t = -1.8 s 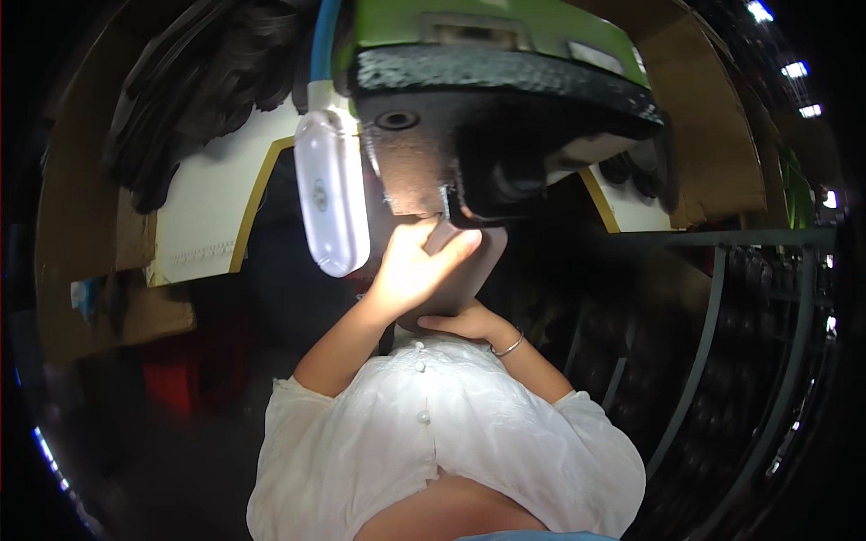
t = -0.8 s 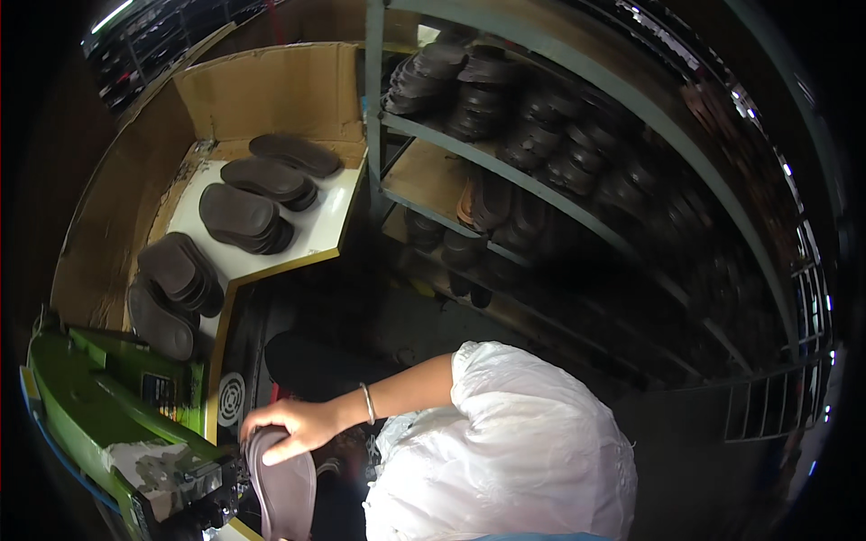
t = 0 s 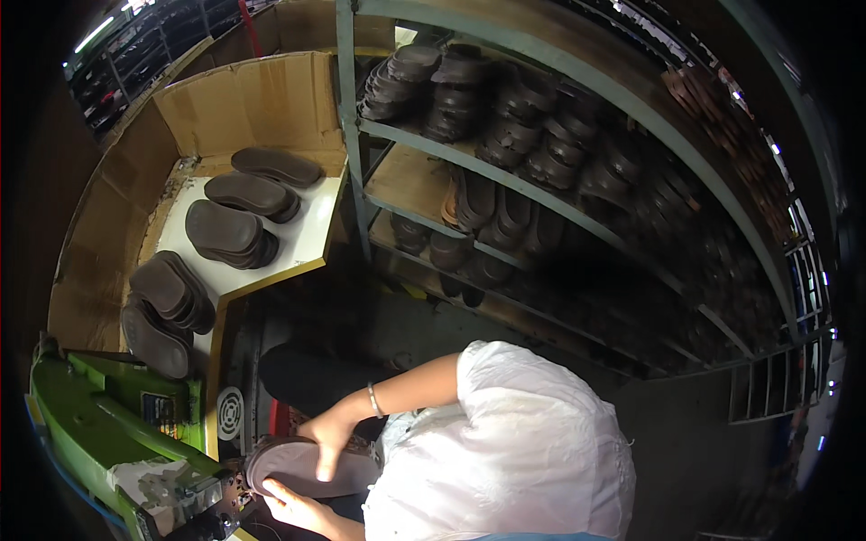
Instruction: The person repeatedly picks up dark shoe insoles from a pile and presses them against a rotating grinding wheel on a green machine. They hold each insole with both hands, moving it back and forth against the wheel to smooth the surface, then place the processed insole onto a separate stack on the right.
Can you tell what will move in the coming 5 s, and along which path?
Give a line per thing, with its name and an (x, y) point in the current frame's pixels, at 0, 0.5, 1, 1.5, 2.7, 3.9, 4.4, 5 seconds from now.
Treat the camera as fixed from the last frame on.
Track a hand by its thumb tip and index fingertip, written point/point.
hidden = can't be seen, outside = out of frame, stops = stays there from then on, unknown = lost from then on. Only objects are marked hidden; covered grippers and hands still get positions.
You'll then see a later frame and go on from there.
dark brown shoe insole: (311, 469) (295, 433) (298, 488) (291, 441) (302, 516) (287, 463) (301, 498) (304, 461)
left hand: (264, 481)/(263, 472) (288, 490)/(277, 488) (324, 530)/(312, 525) (337, 455)/(323, 448) (313, 507)/(295, 512) (310, 497)/(295, 506) (310, 531)/(303, 535) (330, 472)/(312, 471)
right hand: (330, 482)/(301, 471) (308, 364)/(290, 356) (274, 471)/(252, 460) (266, 447)/(240, 430) (312, 492)/(271, 489) (276, 406)/(259, 393) (273, 457)/(258, 449) (283, 453)/(249, 406)

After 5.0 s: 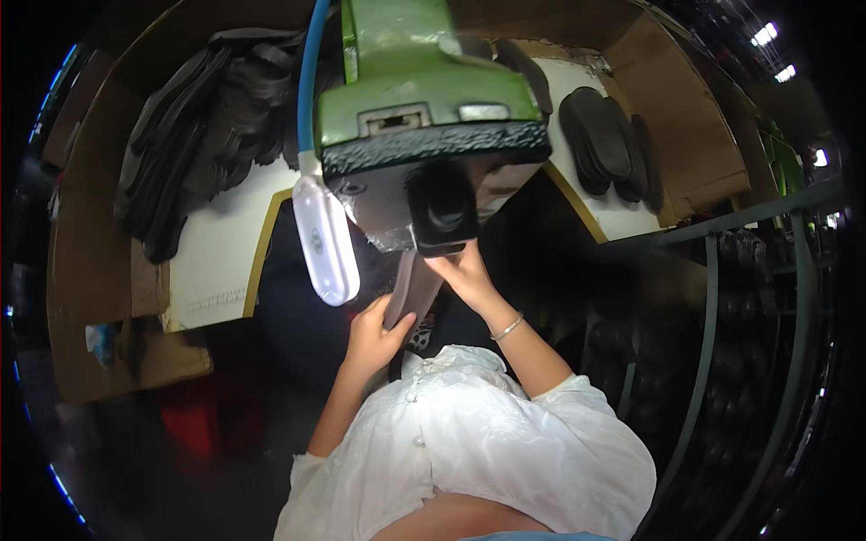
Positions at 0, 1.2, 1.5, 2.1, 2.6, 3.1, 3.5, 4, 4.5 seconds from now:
dark brown shoe insole: (415, 284) (602, 127) hidden hidden hidden hidden hidden hidden hidden
dark brown shoe insole: (293, 138) (293, 138) (293, 138) (264, 219) (450, 290) (455, 303) (444, 282) (416, 306) (446, 300)
left hand: (414, 315)/(402, 294) (393, 313)/(388, 300) (342, 234)/(327, 221) (271, 245)/(242, 237) (443, 297)/(436, 273) (408, 280)/(413, 276) (357, 298)/(354, 275) (398, 346)/(397, 321) (417, 275)/(420, 264)
right hand: (421, 261)/(451, 207) (618, 139)/(609, 137) (602, 123)/(584, 121) (528, 225)/(542, 206) (430, 335)/(422, 318) (497, 342)/(496, 328) (527, 260)/(520, 230) (409, 272)/(410, 245) (481, 335)/(474, 316)

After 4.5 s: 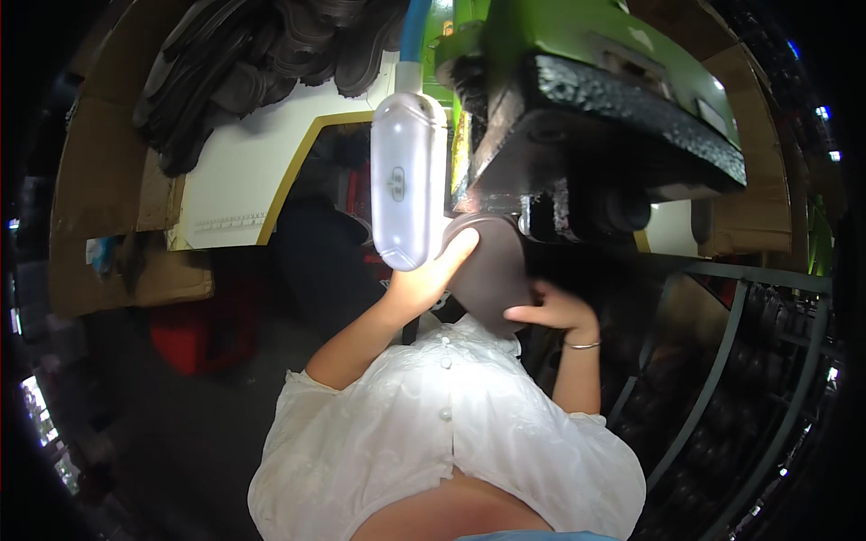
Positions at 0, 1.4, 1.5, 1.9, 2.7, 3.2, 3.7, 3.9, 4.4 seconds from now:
dark brown shoe insole: (487, 270) (485, 283) (503, 287) (683, 81) hidden hidden hidden hidden hidden
dark brown shoe insole: hidden hidden hidden hidden (405, 189) (501, 258) (523, 268) (506, 247) (449, 254)
left hand: (471, 238)/(476, 227) (487, 339)/(483, 320) (487, 338)/(481, 312) (429, 257)/(425, 242) (409, 252)/(408, 246) (511, 247)/(500, 230) (466, 247)/(473, 236) (450, 248)/(453, 229) (354, 264)/(363, 244)
right hand: (511, 315)/(507, 293) (465, 239)/(466, 205) (493, 236)/(497, 212) (678, 128)/(694, 121) (527, 216)/(527, 208) (452, 305)/(449, 285) (584, 293)/(586, 268) (617, 226)/(620, 201) (485, 234)/(496, 206)

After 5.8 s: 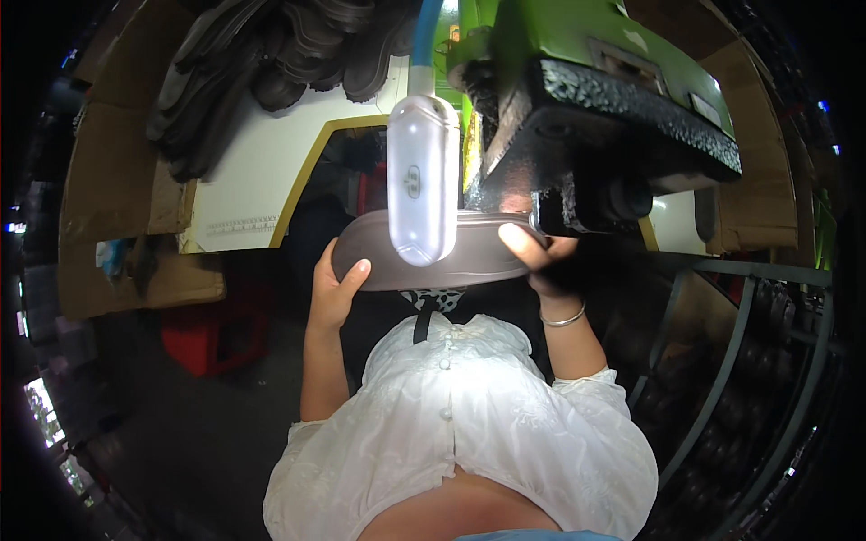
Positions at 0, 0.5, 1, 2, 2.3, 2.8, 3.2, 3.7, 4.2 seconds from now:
dark brown shoe insole: (453, 257) (497, 288) hidden hidden hidden hidden hidden hidden hidden
dark brown shoe insole: hidden hidden hidden (280, 172) (271, 194) (193, 252) (487, 270) (504, 271) (465, 252)
stack of dark insoles: (196, 97) (196, 97) (196, 97) (218, 138) (218, 128) stops
left hand: (367, 262)/(363, 240) (491, 339)/(494, 317) (405, 227)/(403, 216) (266, 208)/(229, 188) (239, 202)/(219, 203) (186, 250)/(137, 269) (480, 280)/(476, 242) (472, 243)/(474, 229) (368, 246)/(372, 231)
right hand: (509, 230)/(516, 204) (477, 237)/(480, 218) (723, 235)/(721, 232) (650, 220)/(660, 208) (614, 196)/(622, 179) (566, 228)/(567, 220) (471, 311)/(468, 291) (540, 320)/(538, 291) (551, 244)/(566, 210)

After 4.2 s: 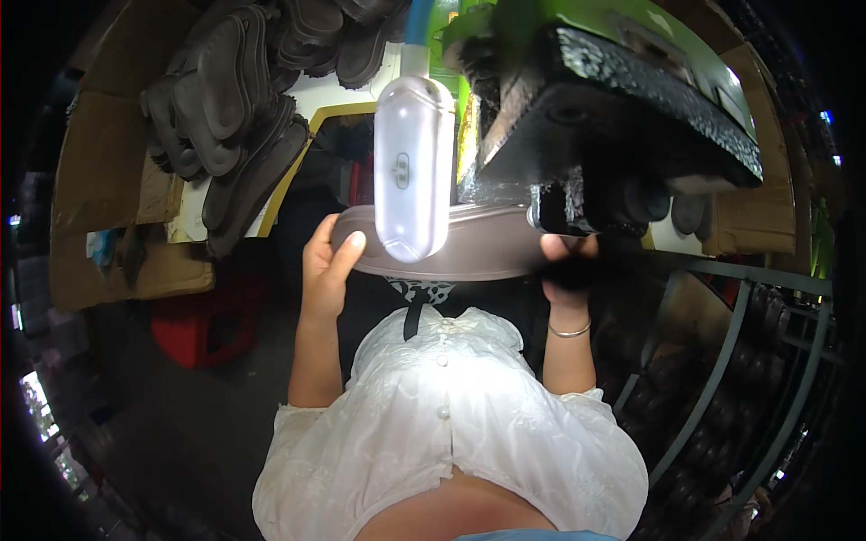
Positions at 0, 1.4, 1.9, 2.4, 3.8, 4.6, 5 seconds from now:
dark brown shoe insole: (457, 245) (507, 244) (460, 259) (735, 206) (705, 209) (705, 226) (705, 226)
dark brown shoe insole: (223, 77) (223, 77) (223, 77) (223, 77) (223, 77) (496, 269) (482, 269)
left hand: (357, 237)/(362, 222) (402, 263)/(399, 233) (424, 306)/(431, 279) (440, 279)/(441, 263) (258, 147)/(218, 146) (503, 276)/(495, 252) (481, 239)/(484, 229)
right hand: (546, 240)/(563, 205) (563, 221)/(561, 194) (457, 236)/(479, 186) (718, 232)/(730, 223) (690, 231)/(721, 236) (446, 317)/(442, 280) (473, 322)/(471, 301)

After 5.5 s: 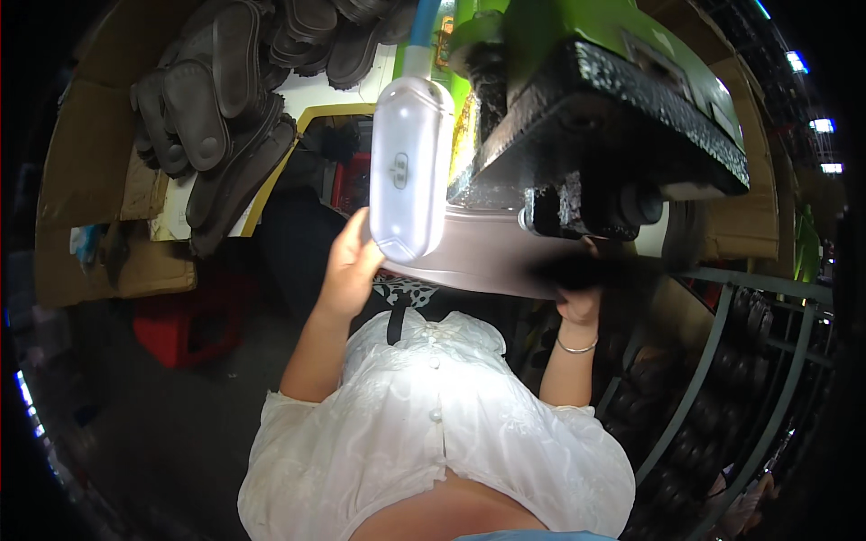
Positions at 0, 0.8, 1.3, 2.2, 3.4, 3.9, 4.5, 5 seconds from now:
dark brown shoe insole: (484, 253) (465, 270) (519, 257) (455, 267) hidden hidden hidden hidden
dark brown shoe insole: (244, 187) (244, 187) (244, 187) (244, 187) (247, 176) (221, 168) (379, 276) (475, 263)
left hand: (387, 235)/(392, 208) (477, 230)/(480, 213) (449, 252)/(450, 233) (416, 308)/(430, 282) (242, 205)/(209, 199) (213, 191)/(183, 196) (345, 271)/(330, 218) (481, 237)/(482, 232)
right hand: (556, 278)/(564, 236) (488, 228)/(485, 196) (609, 250)/(604, 229) (473, 234)/(477, 201) (514, 207)/(520, 193) (525, 213)/(525, 205) (445, 300)/(437, 249) (429, 314)/(429, 294)

